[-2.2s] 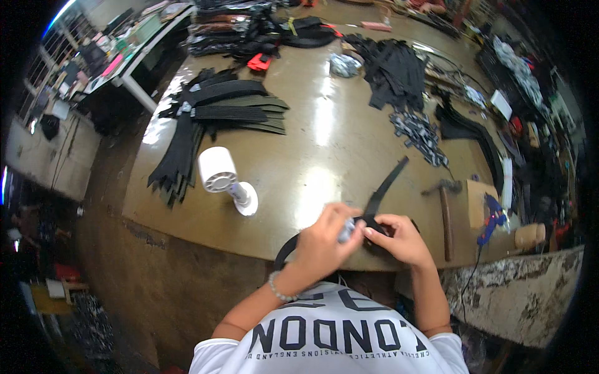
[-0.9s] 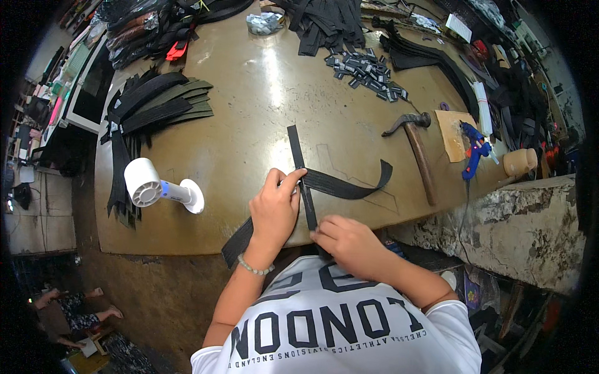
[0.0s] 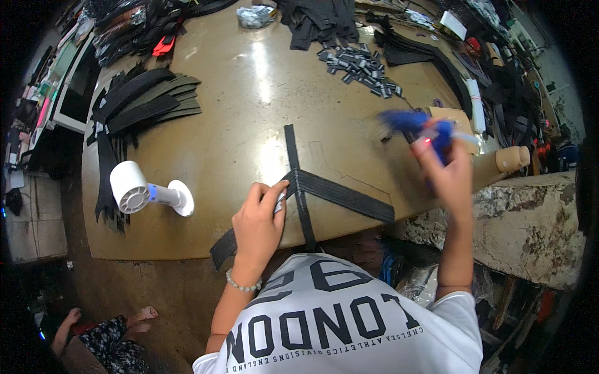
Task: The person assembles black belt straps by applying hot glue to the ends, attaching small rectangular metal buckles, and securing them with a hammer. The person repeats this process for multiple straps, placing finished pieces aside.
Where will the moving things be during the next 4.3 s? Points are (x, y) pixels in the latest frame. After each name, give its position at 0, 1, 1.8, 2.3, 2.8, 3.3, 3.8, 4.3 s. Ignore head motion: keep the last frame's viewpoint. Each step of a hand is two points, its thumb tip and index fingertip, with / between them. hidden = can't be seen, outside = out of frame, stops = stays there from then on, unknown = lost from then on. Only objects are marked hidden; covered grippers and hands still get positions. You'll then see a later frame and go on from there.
Y-shaped black strap assembly: (298, 180) (298, 180) (298, 180) (298, 180) (298, 180) (296, 181) (294, 181) (303, 212)
blue hot glue gun: (423, 131) (360, 194) (476, 148) stops
bunch of small gray labels: (280, 200) (279, 201) (272, 212) (263, 216) (277, 214) (247, 200) (266, 212) (265, 216)
single printed gray label: hidden hidden (278, 196) (303, 194) (303, 202) (279, 188) (297, 207) (310, 214)
left hand: (282, 199)/(284, 185) (282, 194)/(285, 181) (259, 176)/(267, 150) (284, 199)/(295, 201) (304, 205)/(304, 192) (276, 195)/(271, 192) (298, 215)/(294, 208) (288, 213)/(283, 207)
right hand: (423, 143)/(430, 132) (376, 193)/(377, 170) (287, 206)/(284, 197) (330, 204)/(328, 192) (310, 210)/(306, 199) (325, 211)/(329, 200) (304, 212)/(297, 202) (321, 217)/(318, 211)

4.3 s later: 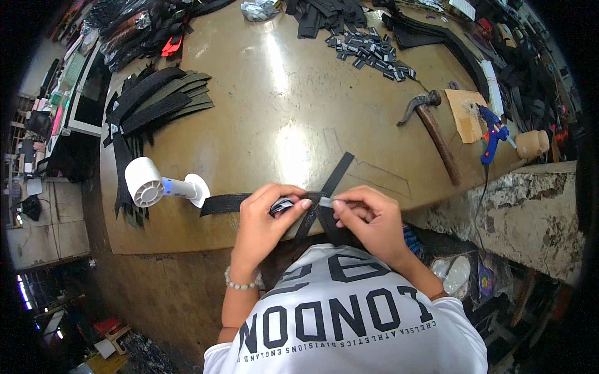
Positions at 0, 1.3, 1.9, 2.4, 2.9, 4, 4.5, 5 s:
Y-shaped black strap assembly: (318, 200) (307, 168) (306, 168) (306, 167) (308, 169) (312, 166) (312, 167) (323, 185)
claw hammer with wooden handle: (434, 130) (434, 130) (434, 130) (434, 130) (434, 130) (335, 171) (422, 133) (426, 134)
bunch of small gray labels: (281, 206) (286, 178) (287, 174) (286, 190) (289, 176) (276, 172) (287, 182) (298, 192)
single printed gray label: (326, 202) (310, 172) (311, 170) (310, 170) (317, 172) (320, 169) (320, 169) (327, 194)
left hand: (304, 202)/(298, 195) (305, 174)/(297, 180) (300, 168)/(285, 167) (300, 188)/(297, 178) (303, 175)/(292, 171) (279, 175)/(278, 155) (320, 172)/(299, 162) (299, 196)/(298, 179)
right hand: (337, 205)/(333, 199) (314, 176)/(327, 176) (314, 173)/(326, 176) (315, 173)/(325, 176) (316, 173)/(312, 163) (342, 190)/(358, 182) (420, 145)/(426, 144) (429, 144)/(443, 147)

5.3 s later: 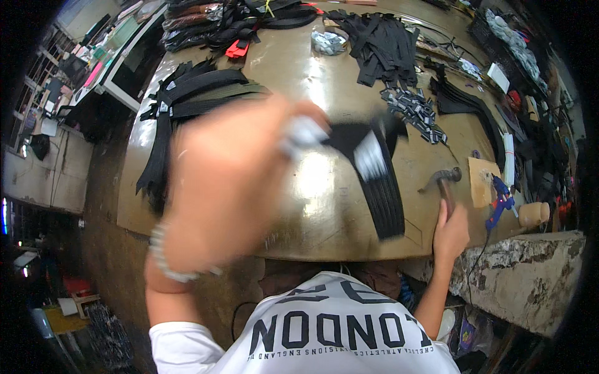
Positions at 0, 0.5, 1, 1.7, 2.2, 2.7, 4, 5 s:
Y-shaped black strap assembly: (354, 138) (170, 96) stops
bunch of small gray labels: (301, 136) (143, 110) (191, 283) (334, 217) (298, 187) (323, 208) (327, 265) (331, 268)
long straight black strap: hidden hidden hidden (389, 65) (378, 90) (367, 144) (344, 170) (348, 172)
left hand: (270, 150)/(284, 127) (146, 103)/(143, 106) (196, 283)/(208, 287) (352, 213)/(353, 212) (320, 180)/(329, 180) (344, 207)/(339, 210) (333, 264)/(338, 250) (340, 266)/(342, 255)
right hand: (444, 204)/(454, 209) (445, 184)/(459, 175) (391, 62)/(398, 71) (385, 63)/(391, 68) (385, 97)/(380, 100) (361, 169)/(350, 173) (339, 159)/(341, 132) (495, 189)/(502, 188)

